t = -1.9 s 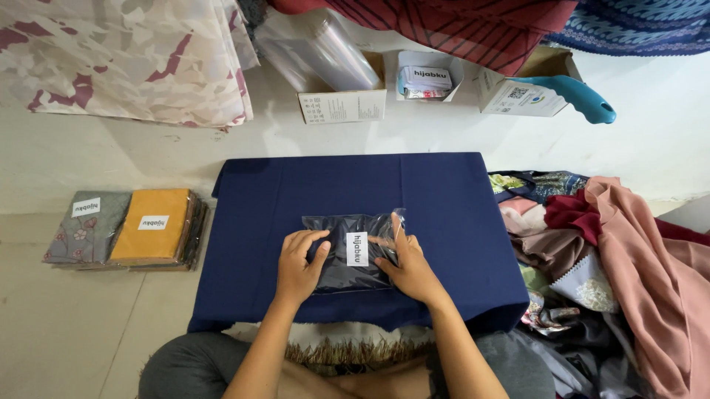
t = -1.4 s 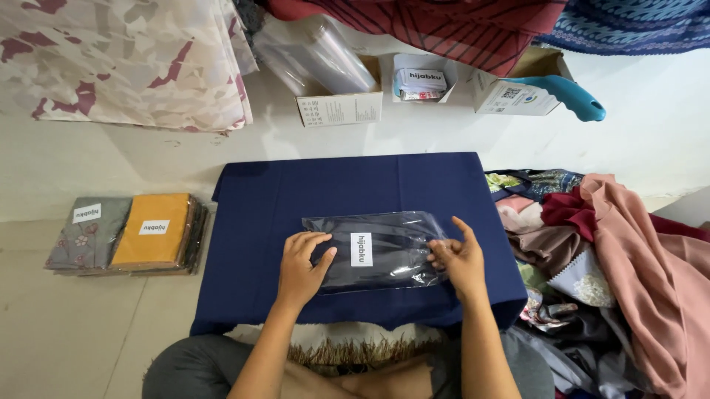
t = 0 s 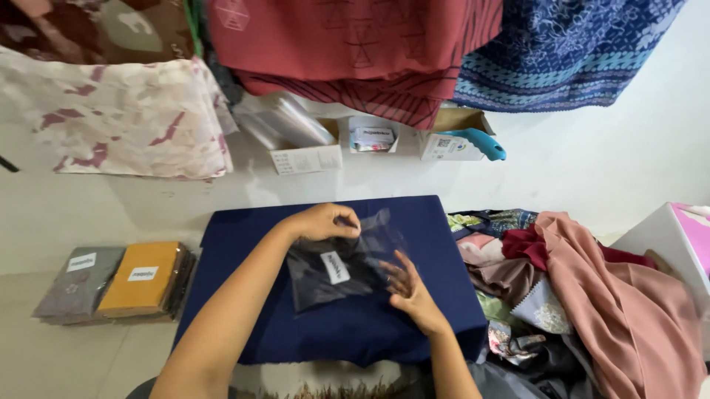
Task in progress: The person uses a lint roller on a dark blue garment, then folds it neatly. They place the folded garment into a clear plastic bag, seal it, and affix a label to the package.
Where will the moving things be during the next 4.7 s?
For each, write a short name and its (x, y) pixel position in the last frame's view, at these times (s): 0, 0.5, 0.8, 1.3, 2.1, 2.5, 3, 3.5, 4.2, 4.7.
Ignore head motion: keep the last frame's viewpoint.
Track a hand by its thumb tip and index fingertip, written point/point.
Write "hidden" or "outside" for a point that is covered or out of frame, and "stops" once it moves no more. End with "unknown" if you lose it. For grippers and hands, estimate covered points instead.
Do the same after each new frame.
dark garment in clear plastic bag with label: (342, 260) (321, 202) (322, 282) (321, 277) (321, 272) stops
left hand: (358, 235)/(358, 232) (292, 183)/(291, 180) (295, 315)/(297, 311) (289, 326)/(297, 325) (291, 316)/(288, 306) (288, 313)/(280, 301) (286, 312)/(277, 289) (339, 258)/(322, 236) (337, 255)/(321, 235) (329, 262)/(319, 236)
right hand: (393, 298)/(395, 253) (369, 188)/(358, 181) (357, 301)/(342, 293) (379, 319)/(359, 318) (362, 294)/(363, 304) (364, 293)/(365, 303) (365, 291)/(367, 301) (364, 291)/(368, 300) (360, 284)/(363, 280) (313, 254)/(326, 232)

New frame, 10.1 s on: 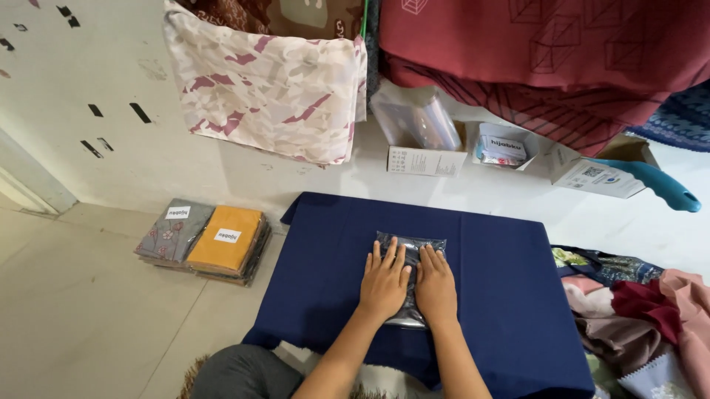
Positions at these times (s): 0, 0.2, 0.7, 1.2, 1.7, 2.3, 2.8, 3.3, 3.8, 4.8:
dark garment in clear plastic bag with label: (409, 279) (410, 280) (412, 279) (412, 280) (410, 279) (411, 281) (410, 280) (414, 282) (413, 281) (422, 332)
left hand: (409, 267)/(404, 247) (409, 268)/(405, 247) (409, 269)/(406, 247) (408, 272)/(405, 249) (406, 272)/(404, 248) (407, 270)/(405, 248) (423, 320)/(407, 317) (405, 333)/(401, 309) (405, 330)/(401, 311) (397, 289)/(392, 282)
right hand: (422, 265)/(423, 251) (421, 264)/(425, 247) (416, 263)/(424, 240) (412, 265)/(418, 244) (412, 264)/(417, 245) (413, 263)/(419, 243) (415, 264)/(420, 243) (434, 264)/(436, 243) (419, 339)/(424, 308) (473, 279)/(475, 261)

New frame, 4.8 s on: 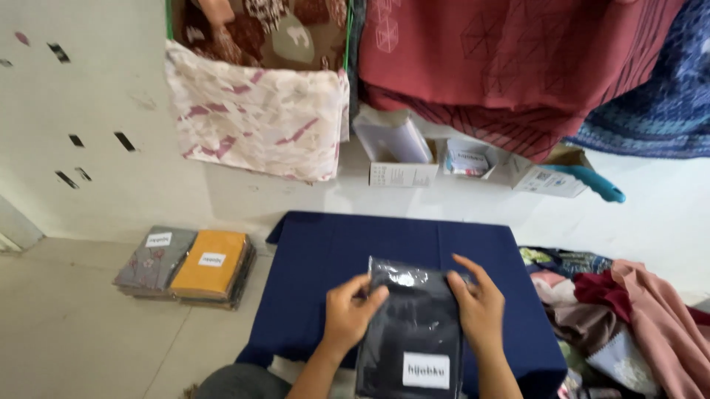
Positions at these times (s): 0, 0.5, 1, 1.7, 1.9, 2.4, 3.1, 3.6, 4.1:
dark garment in clear plastic bag with label: (410, 329) (396, 314) (397, 308) stops
left hand: (385, 291)/(379, 285) (370, 278)/(358, 270) (394, 290)/(388, 264) (394, 292)/(388, 268) (394, 292)/(389, 269) (394, 290)/(387, 265) (394, 295)/(389, 269) (396, 297)/(392, 272) (395, 297)/(392, 274)
right hand: (451, 276)/(452, 260) (421, 283)/(442, 261) (400, 290)/(404, 266) (401, 292)/(402, 270) (401, 292)/(402, 270) (401, 293)/(403, 267) (400, 298)/(406, 273) stops

